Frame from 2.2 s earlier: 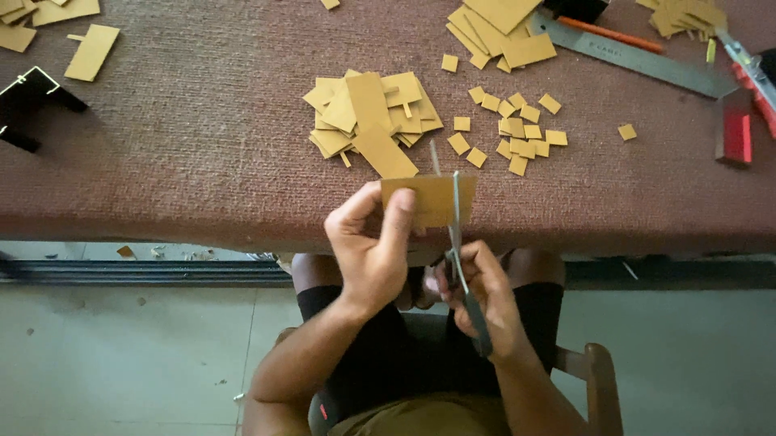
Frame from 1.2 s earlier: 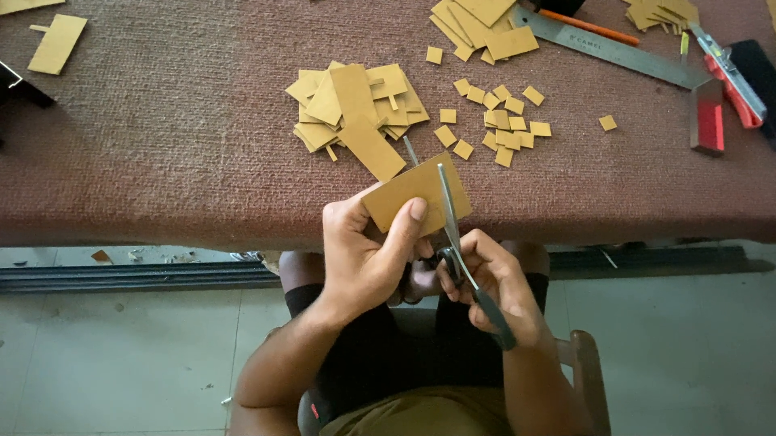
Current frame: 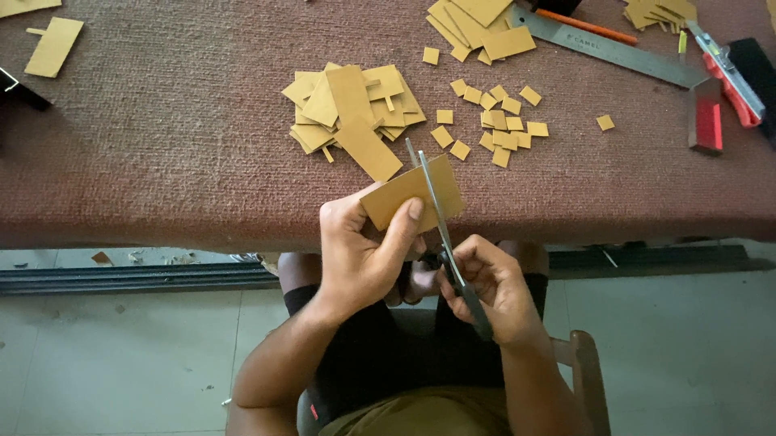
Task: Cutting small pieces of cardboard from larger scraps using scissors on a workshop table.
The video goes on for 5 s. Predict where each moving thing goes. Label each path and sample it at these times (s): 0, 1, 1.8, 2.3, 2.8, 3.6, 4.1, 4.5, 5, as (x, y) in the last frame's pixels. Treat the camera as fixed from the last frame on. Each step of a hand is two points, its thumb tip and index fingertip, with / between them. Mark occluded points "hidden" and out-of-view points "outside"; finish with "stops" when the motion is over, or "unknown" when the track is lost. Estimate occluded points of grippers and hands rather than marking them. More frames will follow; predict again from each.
black-handled scissors: (446, 246) (458, 250) (449, 250) (454, 257) (458, 256) (459, 249) (469, 246) (473, 251) (479, 244)
small rectangular cardboard piece: (412, 196) (420, 202) (413, 206) (423, 208) (424, 207) (432, 215) (442, 206) (458, 214) (459, 214)
left hand: (411, 200)/(416, 219) (421, 208)/(426, 226) (404, 196)/(414, 214) (415, 198)/(422, 216) (411, 198)/(419, 214) (425, 202)/(433, 219) (432, 217)/(427, 248) (469, 230)/(456, 261) (470, 225)/(458, 270)
right hand: (445, 306)/(445, 275) (475, 319)/(448, 269) (446, 303)/(448, 276) (471, 322)/(440, 274) (473, 324)/(442, 273) (466, 314)/(448, 272) (476, 317)/(459, 258) (474, 314)/(462, 254) (478, 305)/(466, 253)

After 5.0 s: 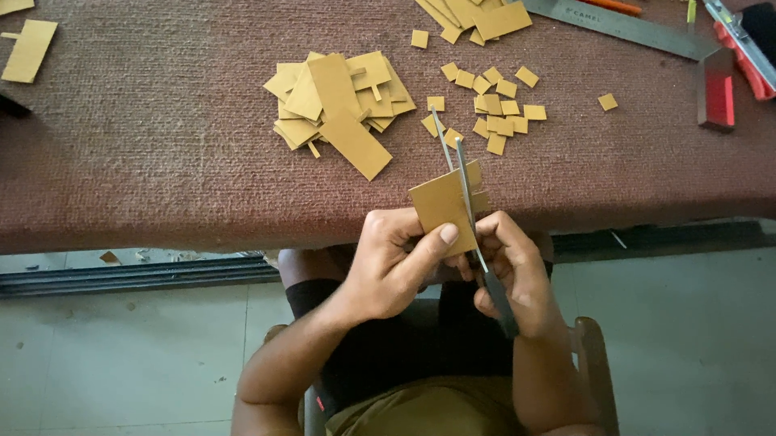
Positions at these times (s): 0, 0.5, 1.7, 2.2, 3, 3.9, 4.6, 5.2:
black-handled scissors: (475, 237) (466, 230) (462, 220) (458, 219) (451, 247) (437, 262) (549, 206) (610, 186)
small rectangular cardboard piece: (450, 210) (440, 203) (436, 197) (431, 194) (380, 165) (325, 176) (437, 222) (353, 179)
tiny cardboard square: hidden hidden hidden hidden (410, 154) (359, 182) (456, 232) (456, 197)
left hand: (461, 222)/(450, 268) (451, 217)/(437, 265) (445, 214)/(444, 254) (442, 208)/(440, 249) (394, 190)/(406, 218) (309, 172)/(332, 199) (427, 215)/(435, 233) (365, 187)/(371, 185)
right hand: (474, 302)/(463, 246) (461, 289)/(456, 244) (453, 277)/(448, 238) (453, 275)/(452, 239) (438, 282)/(456, 272) (448, 314)/(459, 297) (460, 247)/(487, 213) (480, 198)/(512, 163)

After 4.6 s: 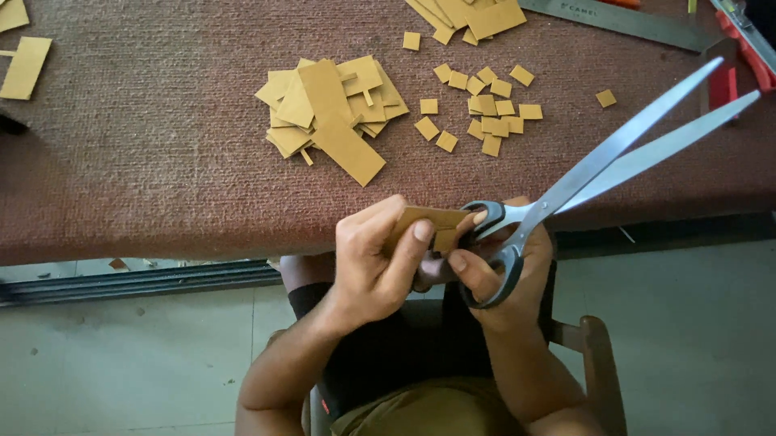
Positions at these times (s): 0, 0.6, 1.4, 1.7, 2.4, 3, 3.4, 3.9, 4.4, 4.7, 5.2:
black-handled scissors: (543, 208) (603, 190) (480, 185) (576, 152) (441, 243) (436, 233) (434, 233) (438, 236) (440, 237) (440, 239) (462, 232)
small rectangular cardboard piece: (429, 228) (342, 189) (396, 266) (440, 209) (430, 167) (434, 169) (428, 167) (439, 181) (448, 188) (443, 181) (445, 146)
tiny cardboard square: (445, 240) (447, 200) (449, 142) stops
tiny cardboard square: hidden hidden hidden hidden hidden hidden hidden (421, 225) (426, 229) (424, 225) (415, 208)
left hand: (417, 222)/(427, 239) (353, 196)/(360, 194) (406, 272)/(395, 276) (433, 245)/(433, 238) (416, 211)/(412, 208) (413, 215)/(411, 211) (412, 212)/(414, 211) (409, 208)/(417, 222) (416, 212)/(421, 223) (408, 207)/(418, 222) (404, 194)/(405, 208)
right hand: (454, 252)/(481, 217) (471, 203)/(503, 168) (418, 261)/(435, 223) (477, 211)/(515, 158) (450, 322)/(433, 265) (445, 312)/(435, 258) (433, 303)/(438, 265) (443, 319)/(440, 266) (440, 316)/(439, 265) (448, 327)/(434, 264) (450, 298)/(461, 267)

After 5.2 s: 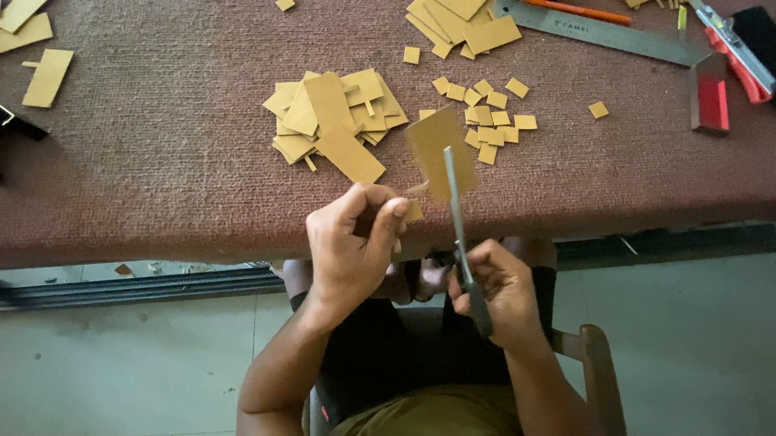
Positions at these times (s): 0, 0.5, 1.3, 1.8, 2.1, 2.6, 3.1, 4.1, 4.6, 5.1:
black-handled scissors: (460, 236) (462, 151) (677, 114) (665, 135) (670, 132) (606, 96) outside (496, 1) (494, 4) (485, 2)
small rectangular cardboard piece: (443, 154) (351, 141) stops
larger cardboard sheet: (464, 6) (464, 6) (464, 6) outside outside outside outside outside outside outside
tiny cardboard square: (413, 212) (345, 171) (435, 133) (485, 111) stops
left hand: (402, 198)/(403, 211) (329, 162)/(323, 180) (492, 162)/(496, 77) outside (462, 3)/outside outside outside outside outside outside
right hand: (447, 300)/(459, 271) (451, 208)/(503, 155) (600, 167)/(655, 138) (585, 183)/(653, 147) (608, 179)/(652, 147) (589, 146)/(602, 109) (526, 21)/(505, 22) (508, 48)/(503, 38) (502, 52)/(502, 42) (491, 61)/(501, 46)

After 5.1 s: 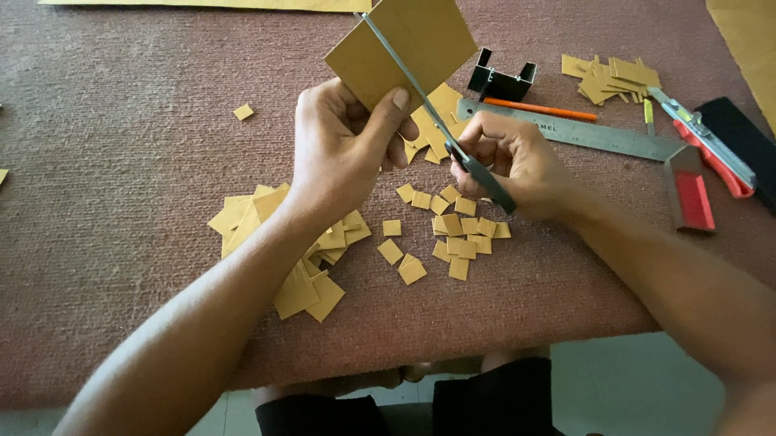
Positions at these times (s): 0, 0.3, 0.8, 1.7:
larger cardboard sheet: (401, 51) (423, 64) (423, 64) (432, 80)
left hand: (406, 89)/(406, 119) (407, 89)/(412, 110) (408, 92)/(411, 123) (417, 102)/(412, 129)

